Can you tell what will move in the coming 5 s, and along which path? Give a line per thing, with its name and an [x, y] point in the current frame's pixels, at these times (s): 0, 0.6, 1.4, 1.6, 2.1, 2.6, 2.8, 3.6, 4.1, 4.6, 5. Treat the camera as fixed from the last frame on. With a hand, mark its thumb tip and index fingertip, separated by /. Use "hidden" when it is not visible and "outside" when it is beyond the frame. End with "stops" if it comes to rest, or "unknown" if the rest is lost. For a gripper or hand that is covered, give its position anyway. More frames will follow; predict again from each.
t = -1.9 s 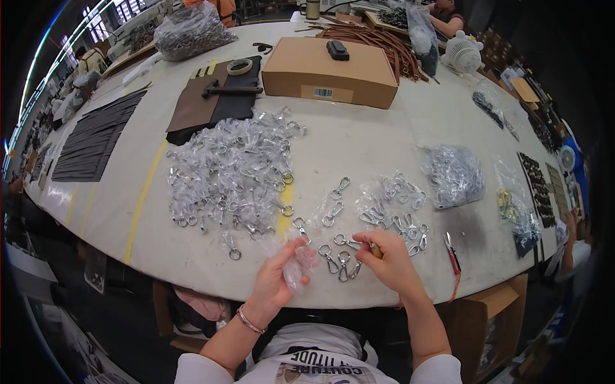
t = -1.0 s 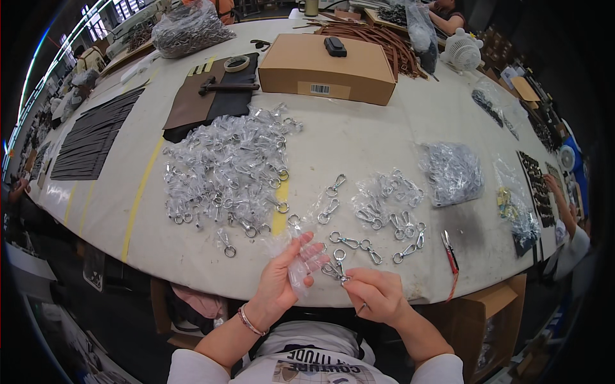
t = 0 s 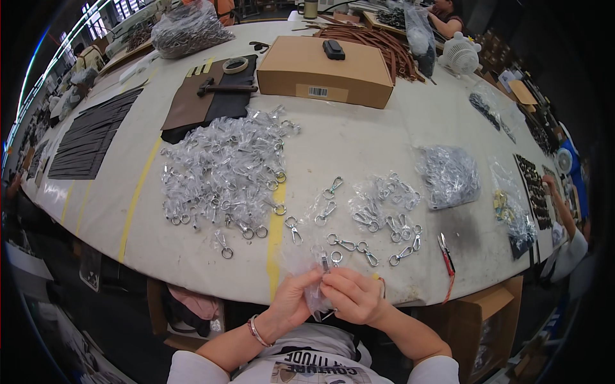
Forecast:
wooden-handled awl with red cord: [376, 278] hidden hidden hidden hidden [353, 250] [338, 242] [346, 221] [342, 226] [370, 244] [390, 258]
bunch of small clear plastic sleeves: [304, 275] [297, 275] [290, 271] [293, 269] [294, 263] [238, 209] [293, 246] [287, 246] [305, 247] [289, 248] [292, 259]
silver swivel snap hook: [325, 264] [312, 286] [315, 269] [317, 266] [319, 264] hidden hidden hidden hidden hidden hidden
left hand: [316, 269]/[321, 264] [307, 274]/[308, 265] [306, 276]/[305, 267] [311, 273]/[310, 266] [309, 264]/[311, 260] [254, 219]/[259, 214] [301, 254]/[310, 251] [296, 238]/[309, 236] [322, 254]/[323, 249] [307, 246]/[305, 249] [299, 238]/[302, 244]
right hand: [336, 292]/[328, 285] [330, 303]/[322, 298] [324, 277]/[312, 260] [329, 270]/[318, 250] [326, 263]/[316, 244] [332, 256]/[332, 230] [318, 250]/[316, 229] [334, 232]/[332, 232] [331, 243]/[316, 218] [361, 245]/[361, 230] [364, 261]/[367, 256]

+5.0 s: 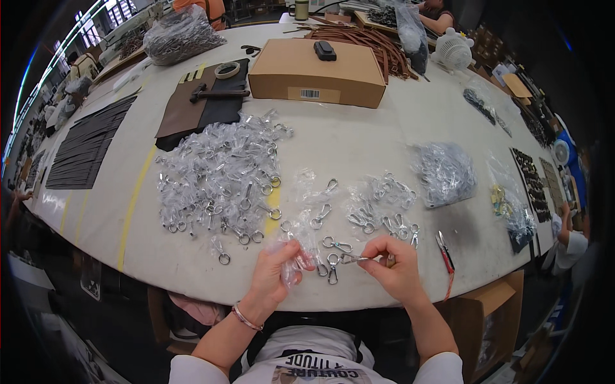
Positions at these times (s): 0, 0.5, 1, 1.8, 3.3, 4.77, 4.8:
wooden-handled awl with red cord: [389, 259] [375, 285] [377, 281] [371, 274] [363, 263] hidden hidden
bunch of small clear plastic sleeves: [290, 263] [292, 264] [292, 265] [300, 269] [297, 283] [243, 242] [236, 240]
silver swivel snap hook: [354, 258] [336, 272] [336, 270] [334, 260] [309, 272] [257, 239] [254, 235]
left hand: [297, 242]/[299, 248] [298, 245]/[305, 250] [291, 244]/[303, 249] [304, 252]/[314, 252] [308, 273]/[313, 267] [265, 246]/[271, 238] [254, 240]/[259, 231]
right hand: [362, 263]/[365, 258] [345, 282]/[353, 278] [347, 281]/[357, 276] [343, 271]/[354, 268] [355, 260]/[345, 254] [325, 253]/[318, 235] [328, 253]/[321, 234]

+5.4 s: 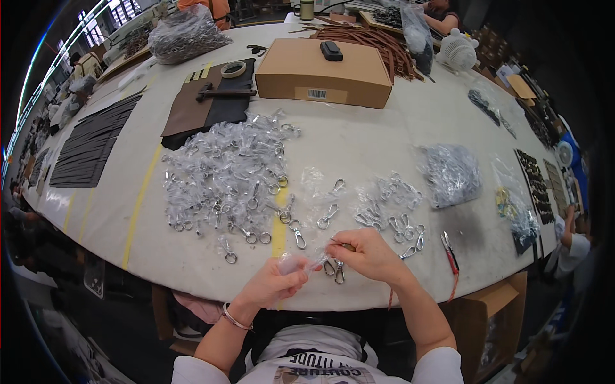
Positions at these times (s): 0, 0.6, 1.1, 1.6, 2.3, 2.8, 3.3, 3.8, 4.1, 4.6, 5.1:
wooden-handled awl with red cord: [346, 246] [338, 237] [354, 260] [370, 282] [357, 278] [349, 273] hidden hidden hidden hidden hidden
bunch of small clear plastic sleeves: [292, 264] [296, 256] [275, 261] [279, 262] [287, 270] [293, 268] [295, 275] [299, 270] [297, 265] [297, 266] [281, 263]
silver swivel snap hook: [339, 273] [339, 273] [335, 261] [324, 277] [324, 259] [314, 260] [317, 264] [320, 268] [319, 264] [322, 267] [299, 262]
left hand: [308, 273]/[315, 269] [314, 267]/[310, 267] [284, 245]/[286, 247] [287, 244]/[292, 244] [299, 252]/[309, 249] [306, 260]/[315, 253] [310, 270]/[311, 268] [317, 273]/[317, 270] [315, 270]/[316, 269] [316, 270]/[316, 268] [294, 255]/[301, 250]
right hand: [331, 251]/[333, 253] [325, 248]/[326, 243] [340, 264]/[334, 252] [343, 285]/[342, 278] [331, 271]/[335, 269] [321, 275]/[327, 273] [336, 261]/[316, 250] [327, 277]/[313, 261] [332, 272]/[321, 246] [331, 274]/[317, 258] [340, 259]/[327, 244]

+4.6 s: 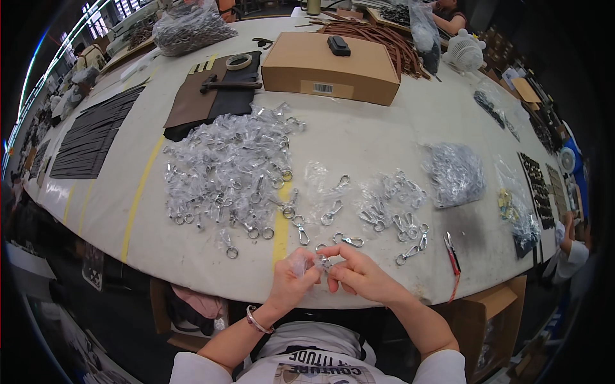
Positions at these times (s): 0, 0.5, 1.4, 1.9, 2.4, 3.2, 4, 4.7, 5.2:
wooden-handled awl with red cord: hidden hidden hidden hidden [351, 243] [339, 238] hidden hidden [352, 236]
bunch of small clear plastic sleeves: [299, 262] [283, 259] [284, 257] [289, 258] [286, 252] [291, 254] [288, 242] [293, 249] [273, 230]
silver swivel snap hook: [325, 264] [302, 258] [305, 259] [307, 261] [307, 262] [312, 261] hidden hidden hidden
left hand: [318, 267]/[318, 264] [297, 251]/[304, 247] [305, 258]/[309, 257] [305, 258]/[309, 259] [305, 253]/[310, 257] [307, 252]/[310, 260] [303, 240]/[302, 218] [311, 256]/[316, 258] [293, 236]/[285, 244]
right hand: [334, 271]/[320, 255] [343, 256]/[330, 241] [321, 262]/[309, 241] [323, 261]/[310, 245] [332, 260]/[321, 236] [317, 251]/[313, 248] [296, 242]/[292, 225] [312, 247]/[318, 245] [332, 240]/[338, 240]

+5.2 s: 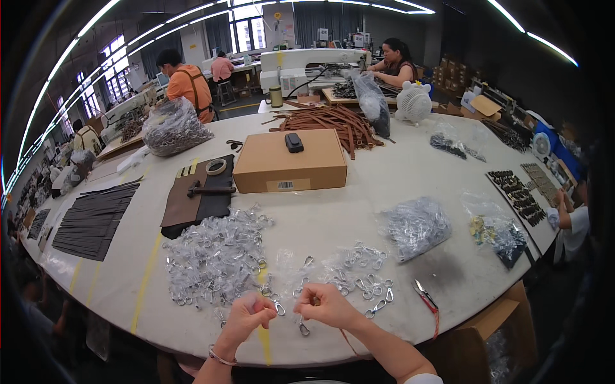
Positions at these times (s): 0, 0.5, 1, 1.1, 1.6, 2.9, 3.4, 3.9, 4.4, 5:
wooden-handled awl with red cord: [315, 301] [331, 306] [347, 310] [345, 319] hidden [337, 313] hidden hidden hidden hidden
bunch of small clear plastic sleeves: [252, 304] [264, 314] [239, 309] [236, 310] [254, 315] [277, 331] [273, 329] [279, 330] [273, 326] [252, 313]
silver swivel snap hook: hidden hidden [315, 306] [315, 306] [312, 305] [294, 322] [284, 325] [291, 323] [287, 319] [263, 301]
left hand: [268, 307]/[263, 314] [284, 321]/[280, 321] [256, 308]/[258, 312] [249, 308]/[252, 313] [266, 313]/[269, 318] [291, 321]/[301, 323] [284, 327]/[289, 330] [290, 328]/[291, 329] [286, 325]/[290, 327] [263, 314]/[262, 309]
right hand: [299, 307]/[304, 306] [285, 310]/[283, 305] [332, 296]/[327, 295] [335, 305]/[329, 303] [315, 309]/[313, 302] [310, 330]/[312, 332] [318, 317]/[310, 307] [300, 327]/[288, 315] [303, 324]/[290, 311] [287, 307]/[279, 295]

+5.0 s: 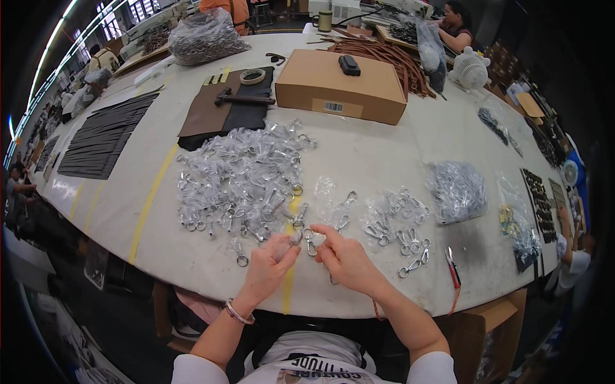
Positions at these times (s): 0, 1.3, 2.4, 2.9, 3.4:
bunch of small clear plastic sleeves: [280, 249] [274, 254] [287, 259] [291, 266] [300, 270]
left hand: [293, 252]/[291, 245] [296, 255]/[295, 257] [300, 246]/[303, 253] [301, 248]/[304, 256] [309, 264]/[319, 265]
right hand: [323, 248]/[316, 232] [332, 258]/[336, 250] [340, 284]/[342, 285] [342, 283]/[346, 284] [341, 279]/[345, 280]

